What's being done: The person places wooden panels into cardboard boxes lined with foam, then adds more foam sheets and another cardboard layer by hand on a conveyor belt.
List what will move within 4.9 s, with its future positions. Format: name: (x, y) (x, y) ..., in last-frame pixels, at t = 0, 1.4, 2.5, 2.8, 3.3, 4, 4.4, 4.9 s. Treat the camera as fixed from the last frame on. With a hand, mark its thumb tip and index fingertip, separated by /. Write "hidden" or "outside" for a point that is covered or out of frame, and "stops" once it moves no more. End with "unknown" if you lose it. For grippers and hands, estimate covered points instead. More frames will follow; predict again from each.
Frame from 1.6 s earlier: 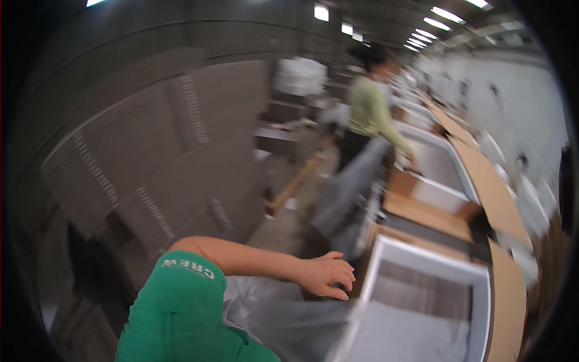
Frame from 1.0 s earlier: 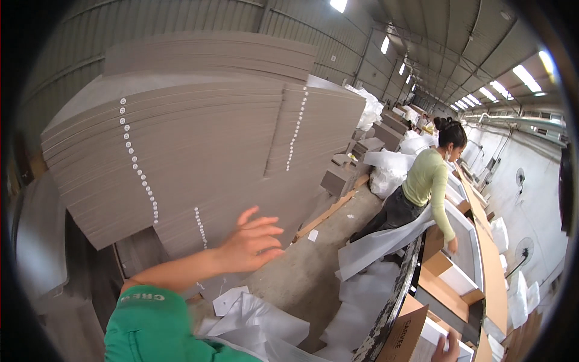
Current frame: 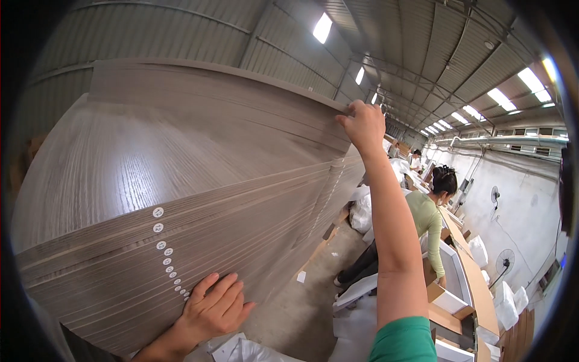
large grey wood-grain panel: (231, 72) (419, 256) (436, 361) outside outside stops
left hand: (249, 304)/(238, 299) (290, 220)/(289, 191) outside outside outside outside outside outside
right hand: (339, 116)/(354, 109) (489, 247)/(472, 247) unknown

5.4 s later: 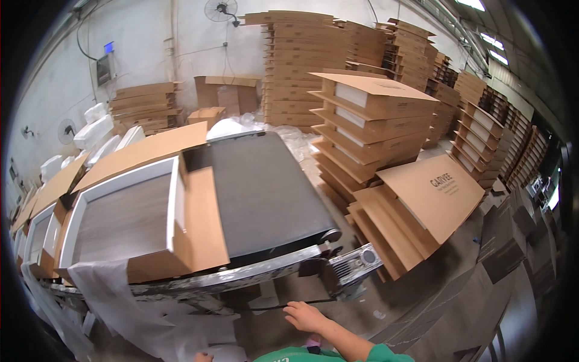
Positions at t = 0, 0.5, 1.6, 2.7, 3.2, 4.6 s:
foam-lined GARVEE cardboard box: (373, 96) (373, 96) (366, 99) (387, 154) (402, 158) (299, 207)
left hand: (211, 356)/(205, 356) (319, 295)/(310, 300) (292, 314)/(295, 318) (287, 154)/(289, 158) (367, 121)/(384, 114) (330, 236)/(322, 239)
right hand: (287, 319)/(284, 311) (369, 295)/(368, 295) (367, 92)/(361, 99) (484, 184)/(478, 180) (459, 204)/(457, 200) (376, 207)/(373, 200)

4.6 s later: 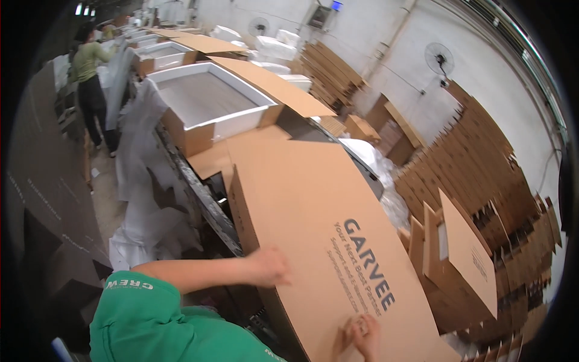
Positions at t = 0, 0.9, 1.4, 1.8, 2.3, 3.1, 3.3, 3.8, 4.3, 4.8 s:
foam-lined GARVEE cardboard box: (330, 258) (283, 175) (278, 170) (282, 175) (279, 175) (270, 196) (271, 199) (240, 172) (280, 213) (286, 200)
left hand: (289, 286)/(281, 279) (248, 198)/(250, 183) (247, 206)/(253, 190) (245, 212)/(248, 200) (245, 211)/(247, 195) (199, 184)/(213, 175) (200, 176)/(215, 169) (192, 108)/(201, 105) (236, 100)/(243, 87) (188, 217)/(199, 214)
right hand: (357, 327)/(365, 319) (277, 252)/(288, 247) (284, 250)/(297, 249) (293, 254)/(304, 252) (285, 256)/(310, 240) (263, 282)/(288, 273) (266, 279)/(276, 277) (330, 331)/(328, 303) (413, 169)/(430, 178) (358, 174)/(376, 163)

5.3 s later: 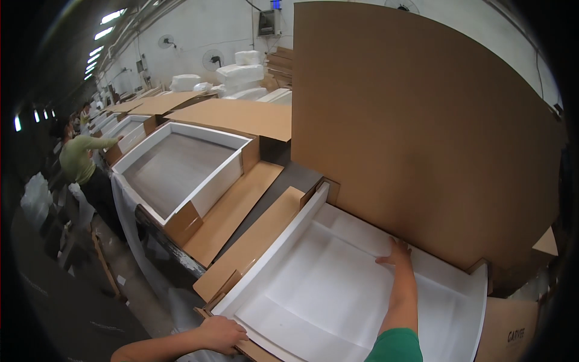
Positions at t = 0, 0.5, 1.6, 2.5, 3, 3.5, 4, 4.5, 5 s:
foam-lined GARVEE cardboard box: (353, 285) (358, 272) (322, 269) (310, 263) (320, 263) (336, 266) (341, 260) (357, 255) (364, 257)
left hand: (236, 350)/(245, 339) (242, 347)/(249, 337) (223, 343)/(216, 335) (215, 330)/(211, 324) (224, 308)/(229, 279) (213, 305)/(219, 289) (216, 294)/(210, 271) (264, 293)/(261, 273) (268, 296)/(268, 276)
right hand: (380, 262)/(395, 237) (400, 216)/(405, 211) (364, 154)/(371, 160) (334, 207)/(343, 193) (323, 335)/(335, 319) (356, 337)/(369, 345) (398, 341)/(407, 346) (425, 328)/(432, 328) (418, 330)/(424, 330)

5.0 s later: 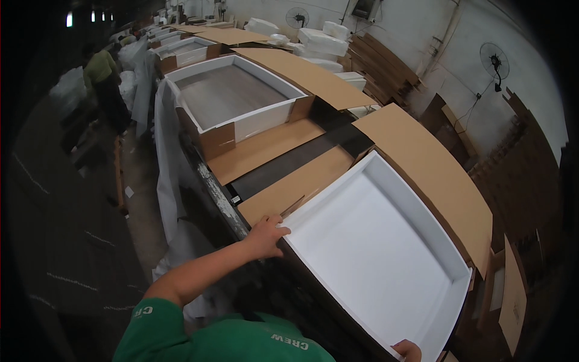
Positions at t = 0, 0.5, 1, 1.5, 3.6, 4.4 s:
foam-lined GARVEE cardboard box: (375, 253) (377, 254) (359, 227) stops
left hand: (279, 253)/(289, 232) (286, 262)/(296, 225) (256, 297)/(251, 283) (201, 346)/(197, 345) (260, 328)/(261, 324) outside
right hand: (389, 346)/(394, 348) (389, 334)/(392, 332) (354, 280)/(351, 274) (275, 254)/(266, 245) outside unknown

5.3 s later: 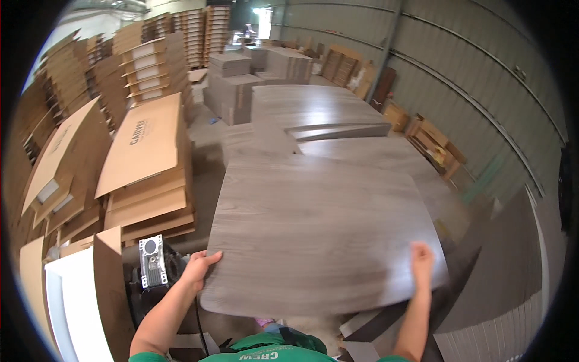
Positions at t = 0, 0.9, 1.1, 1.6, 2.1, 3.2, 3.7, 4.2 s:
shorter grey wood-grain panel: (321, 237) (146, 317) (118, 357) hidden hidden hidden hidden hidden
left hand: (223, 255)/(221, 253) (89, 318)/(104, 322) unknown
right hand: (413, 250)/(413, 252) (347, 204)/(351, 208) (282, 184)/(291, 186) (76, 220)/(85, 209) (78, 268)/(77, 258) unknown

